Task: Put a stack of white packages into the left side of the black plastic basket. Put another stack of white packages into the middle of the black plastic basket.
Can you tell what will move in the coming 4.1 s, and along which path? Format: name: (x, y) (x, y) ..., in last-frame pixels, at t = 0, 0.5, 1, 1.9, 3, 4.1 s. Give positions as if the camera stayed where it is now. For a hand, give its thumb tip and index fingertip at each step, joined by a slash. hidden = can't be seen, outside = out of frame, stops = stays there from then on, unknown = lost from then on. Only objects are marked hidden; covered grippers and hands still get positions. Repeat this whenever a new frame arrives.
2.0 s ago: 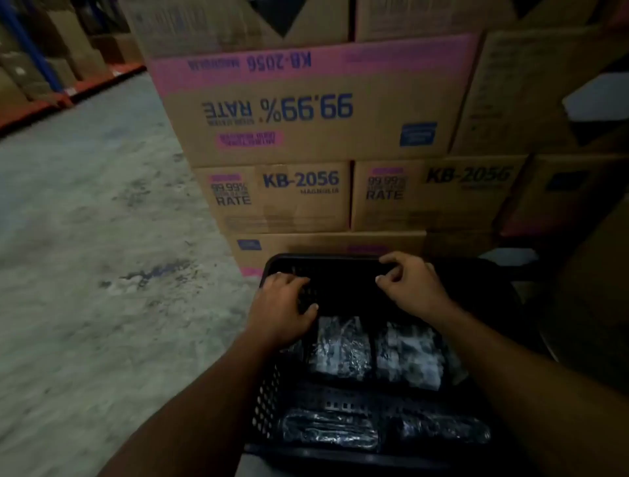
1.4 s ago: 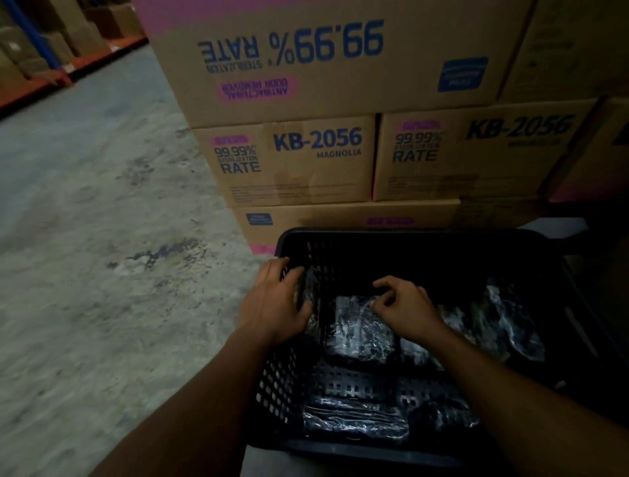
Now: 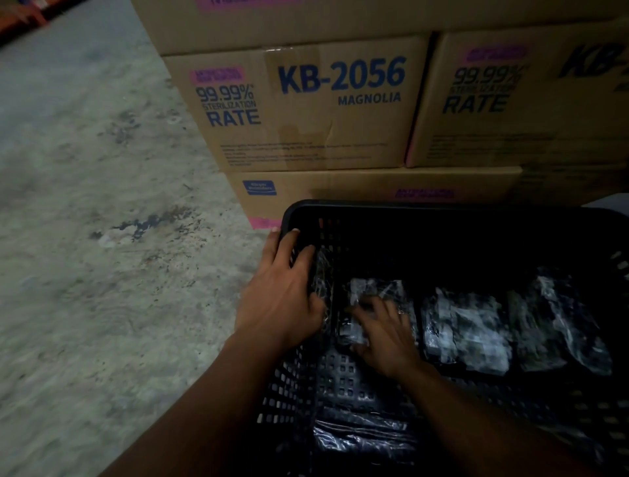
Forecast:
black-wrapped package with white label: (378, 311) (380, 300) (412, 285) (416, 273) (415, 307) (384, 355)
left hand: (318, 290)/(309, 240) (317, 291)/(310, 241) (318, 293)/(311, 241) (375, 270)/(342, 232) (334, 246)/(314, 215) (313, 301)/(283, 224)
right hand: (349, 345)/(345, 303) (366, 333)/(348, 307) (390, 310)/(389, 290) (433, 265)/(459, 221) (438, 278)/(445, 252) (314, 293)/(340, 265)

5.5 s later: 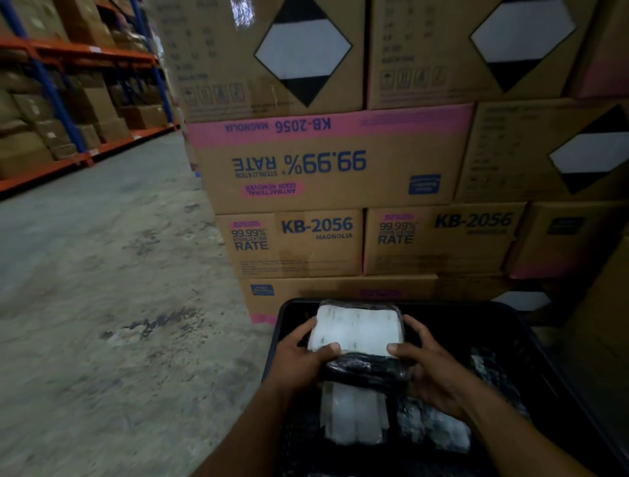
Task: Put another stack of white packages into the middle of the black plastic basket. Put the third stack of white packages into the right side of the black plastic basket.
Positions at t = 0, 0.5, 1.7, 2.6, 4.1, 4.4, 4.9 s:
black-wrapped package with white label: (358, 341) (367, 370) (327, 386) (331, 389) hidden hidden hidden
black-wrapped package with white label: outside outside outside (351, 470) (329, 370) (333, 363) (333, 363)
black-wrapped package with white label: (434, 426) (434, 426) (434, 426) (434, 426) (434, 426) (434, 426) (432, 395)
left hand: (337, 349)/(317, 320) (325, 329)/(310, 307) (292, 371)/(275, 316) (313, 389)/(300, 328) (305, 374)/(280, 325) (322, 384)/(318, 335) (362, 391)/(341, 348)
right hand: (382, 352)/(394, 313) (375, 357)/(383, 331) (338, 383)/(359, 361) outside/(348, 437) (343, 365)/(360, 351) (364, 361)/(374, 354) (399, 416)/(392, 392)

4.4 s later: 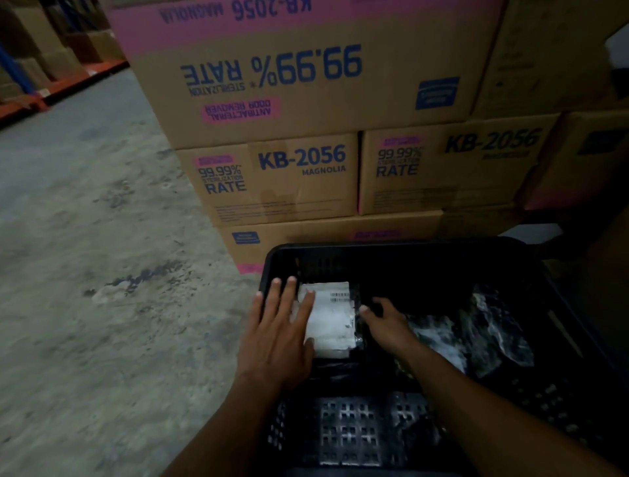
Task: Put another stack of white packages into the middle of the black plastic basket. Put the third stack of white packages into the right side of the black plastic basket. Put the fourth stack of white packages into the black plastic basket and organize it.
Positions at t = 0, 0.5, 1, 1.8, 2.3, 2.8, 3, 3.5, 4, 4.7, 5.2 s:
black-wrapped package with white label: (437, 343) (432, 336) (437, 331) (426, 299) (398, 297) (399, 327) (399, 330) (422, 355) stops
black-wrapped package with white label: (498, 331) (498, 331) (498, 331) (498, 331) (498, 331) (498, 331) (498, 331) (493, 323) (461, 322) (380, 304) (414, 334)
left hand: (316, 334)/(309, 284) (359, 337)/(336, 295) (361, 337)/(336, 295) (383, 305)/(352, 284) (361, 301)/(335, 272) (359, 345)/(331, 298) (359, 343)/(332, 296) (362, 342)/(333, 297) (368, 328)/(339, 284) (345, 275)/(336, 262) (364, 271)/(354, 279)
right hand: (361, 306)/(370, 298) (396, 356)/(389, 333) (398, 344)/(388, 330) (451, 285)/(455, 276) (404, 283)/(421, 258) (406, 330)/(420, 304) (410, 338)/(422, 319) (474, 323)/(497, 301) (450, 325)/(472, 318) (411, 283)/(416, 278) (427, 309)/(413, 280)

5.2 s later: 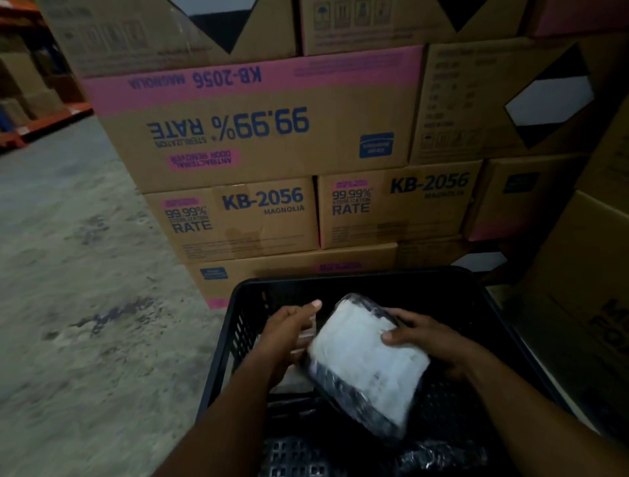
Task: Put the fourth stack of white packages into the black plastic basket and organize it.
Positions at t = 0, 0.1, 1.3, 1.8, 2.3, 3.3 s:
black-wrapped package with white label: (367, 364) (364, 377) (360, 361) (361, 367) (361, 367) hidden
black-wrapped package with white label: (440, 457) (440, 457) (440, 457) (440, 457) (426, 453) (386, 345)
left hand: (323, 303)/(316, 311) (344, 325)/(335, 315) (330, 401)/(301, 332) (326, 403)/(304, 339) (330, 408)/(312, 345) (318, 347)/(291, 315)
right hand: (378, 339)/(369, 310) (373, 348)/(361, 318) (375, 335)/(385, 327) (386, 439)/(389, 407) (410, 444)/(396, 405) (404, 338)/(408, 308)

